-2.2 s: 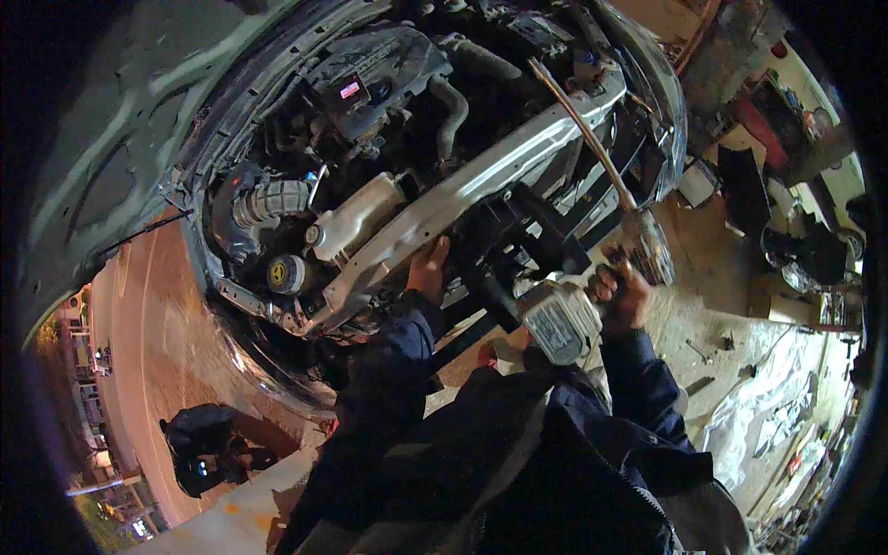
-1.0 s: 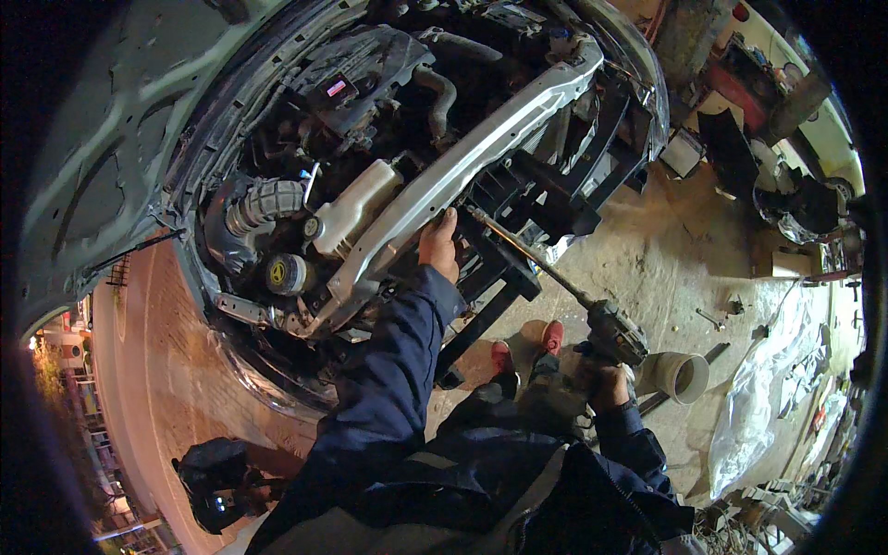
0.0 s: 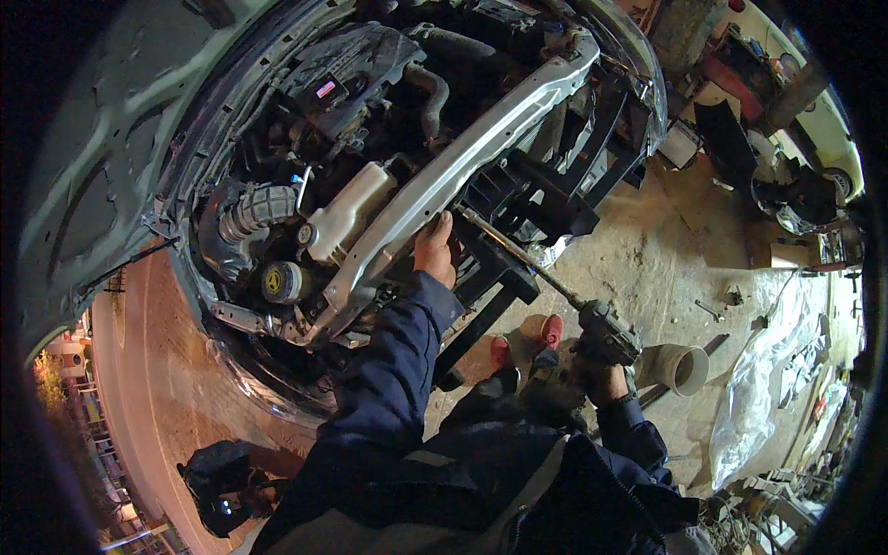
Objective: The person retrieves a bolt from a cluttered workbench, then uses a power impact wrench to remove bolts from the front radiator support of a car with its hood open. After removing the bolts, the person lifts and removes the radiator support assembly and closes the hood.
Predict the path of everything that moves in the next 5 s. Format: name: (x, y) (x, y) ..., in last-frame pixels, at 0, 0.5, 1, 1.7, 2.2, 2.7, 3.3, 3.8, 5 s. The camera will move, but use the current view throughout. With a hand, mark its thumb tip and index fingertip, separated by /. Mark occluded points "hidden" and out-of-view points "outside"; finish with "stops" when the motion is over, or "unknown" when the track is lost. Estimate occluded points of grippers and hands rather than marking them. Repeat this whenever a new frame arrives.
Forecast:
cordless impact wrench with long extension: (606, 333) (609, 332) (609, 335) (620, 341) (622, 335) (619, 334) (682, 346) (727, 265) (572, 32)
left hand: (444, 211)/(445, 208) (443, 211)/(444, 202) (444, 212)/(447, 205) (447, 213)/(452, 210) (449, 236)/(441, 235) (458, 224)/(466, 214) (377, 167)/(374, 154) (321, 112)/(315, 103) (386, 192)/(370, 189)
right hand: (577, 364)/(577, 351) (578, 364)/(580, 346) (578, 361)/(580, 348) (592, 355)/(586, 346) (591, 353)/(589, 344) (591, 351)/(588, 341) (645, 354)/(646, 351) (691, 281)/(693, 284) (581, 29)/(571, 26)

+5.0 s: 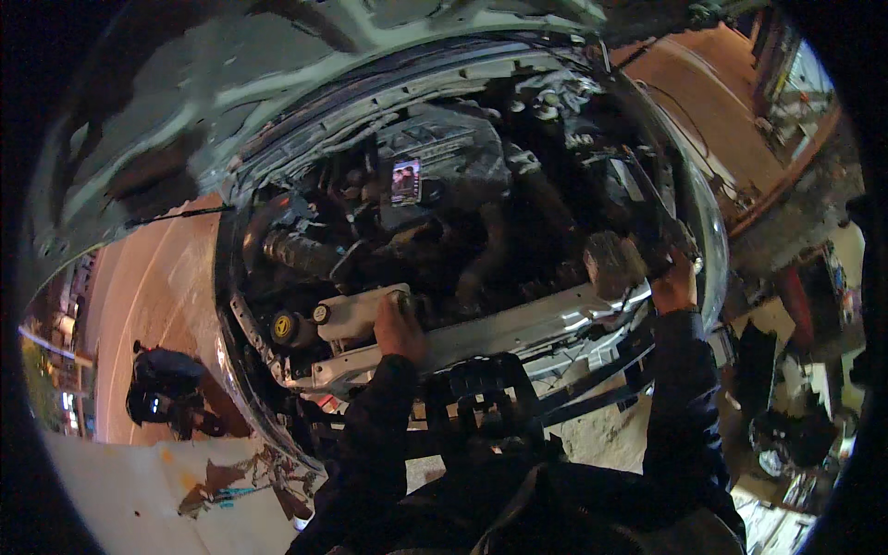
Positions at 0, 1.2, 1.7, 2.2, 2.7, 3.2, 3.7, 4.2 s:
cordless impact wrench with long extension: (658, 239) (587, 216) (587, 216) (587, 216) (587, 216) (587, 216) hidden hidden
small silver bolt: hidden (660, 387) (716, 361) (745, 316) (736, 314) (758, 343) (790, 420) (799, 447)
left hand: (407, 306)/(396, 295) (663, 388)/(664, 376) (718, 359)/(720, 354) (746, 314)/(749, 313) (737, 313)/(739, 311) (760, 341)/(760, 340) (792, 419)/(791, 420) (800, 447)/(799, 448)
right hand: (666, 245)/(658, 235) (624, 526)/(620, 525) (612, 531)/(613, 532) (662, 507)/(658, 505) (661, 496)/(656, 495) (658, 488)/(658, 488) (668, 533)/(664, 531) (639, 533)/(635, 530)

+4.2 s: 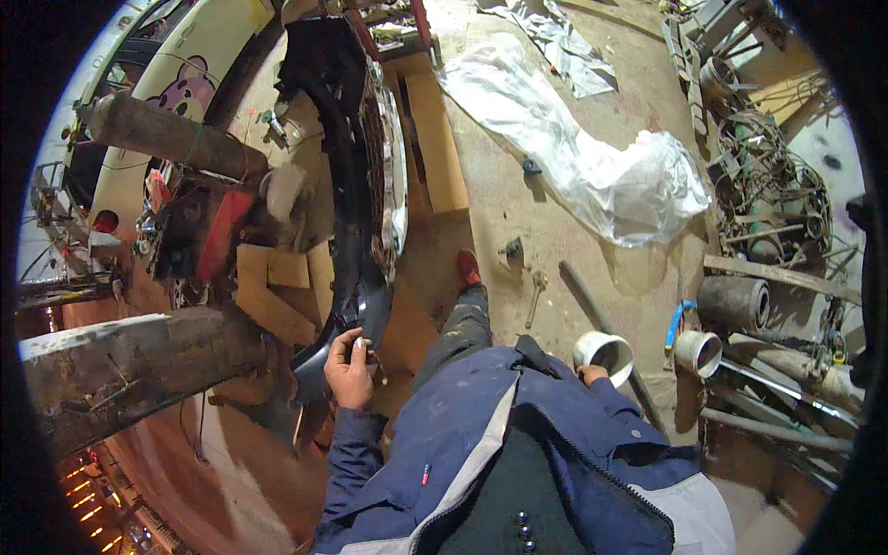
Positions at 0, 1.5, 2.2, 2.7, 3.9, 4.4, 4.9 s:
small silver bolt: (362, 343) outside outside outside hidden hidden hidden
left hand: (360, 340)/(360, 329) outside outside outside outside outside outside
right hand: (579, 369)/(578, 371) (568, 53)/(567, 59) outside outside outside stops

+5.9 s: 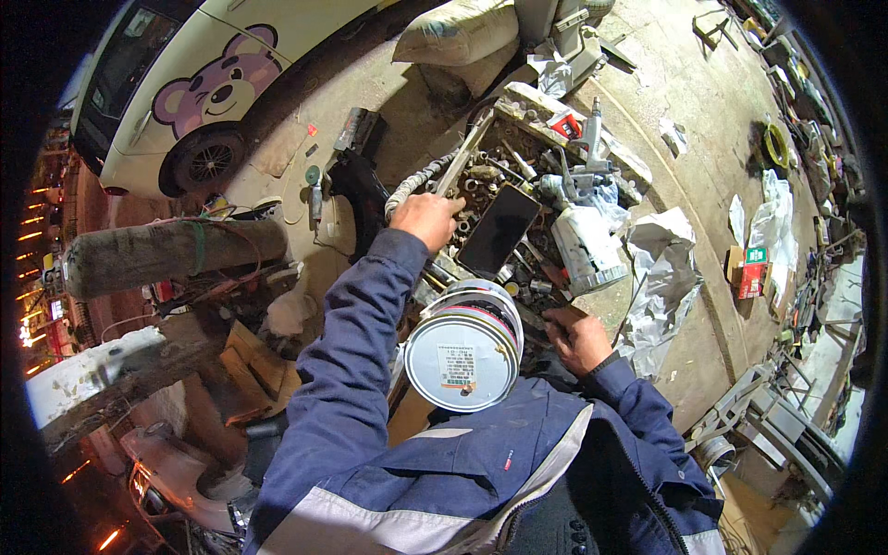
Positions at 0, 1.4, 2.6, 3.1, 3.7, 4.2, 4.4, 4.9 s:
small silver bolt: hidden (470, 443) outside outside hidden hidden hidden outside
small metal nut: hidden (481, 426) outside outside hidden hidden hidden hidden
left hand: (449, 219)/(458, 203) (456, 443)/(442, 439) outside outside outside outside outside outside
right hand: (552, 330)/(549, 316) (504, 429)/(489, 414) outside outside outside outside outside outside

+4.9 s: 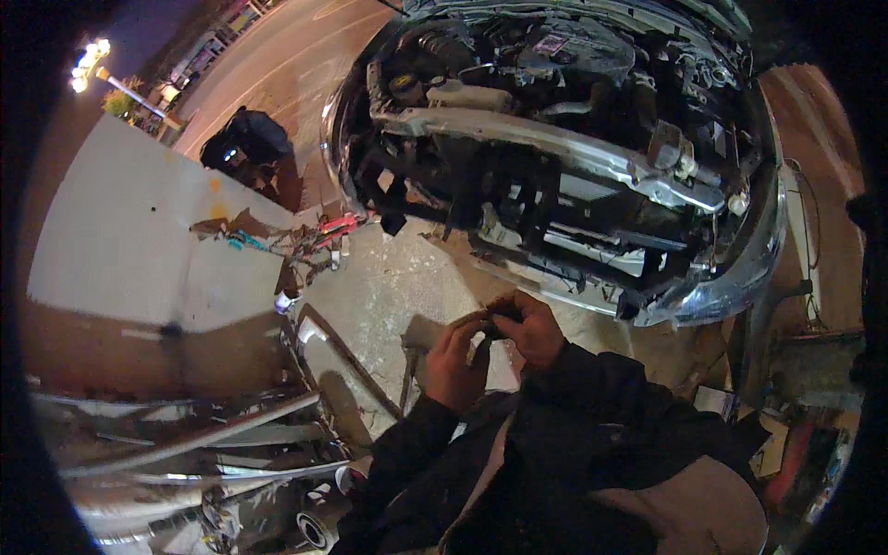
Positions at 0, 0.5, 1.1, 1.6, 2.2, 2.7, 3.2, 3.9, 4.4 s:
left hand: (485, 343)/(484, 323) (475, 183)/(484, 171) (473, 181)/(491, 164) (475, 183)/(490, 165) (475, 179)/(487, 163) (478, 171)/(484, 156) (492, 174)/(496, 174) (504, 171)/(512, 177) (501, 171)/(511, 170)
right hand: (494, 318)/(491, 307) (495, 186)/(500, 177) (501, 182)/(507, 167) (510, 189)/(513, 172) (509, 184)/(511, 168) stops

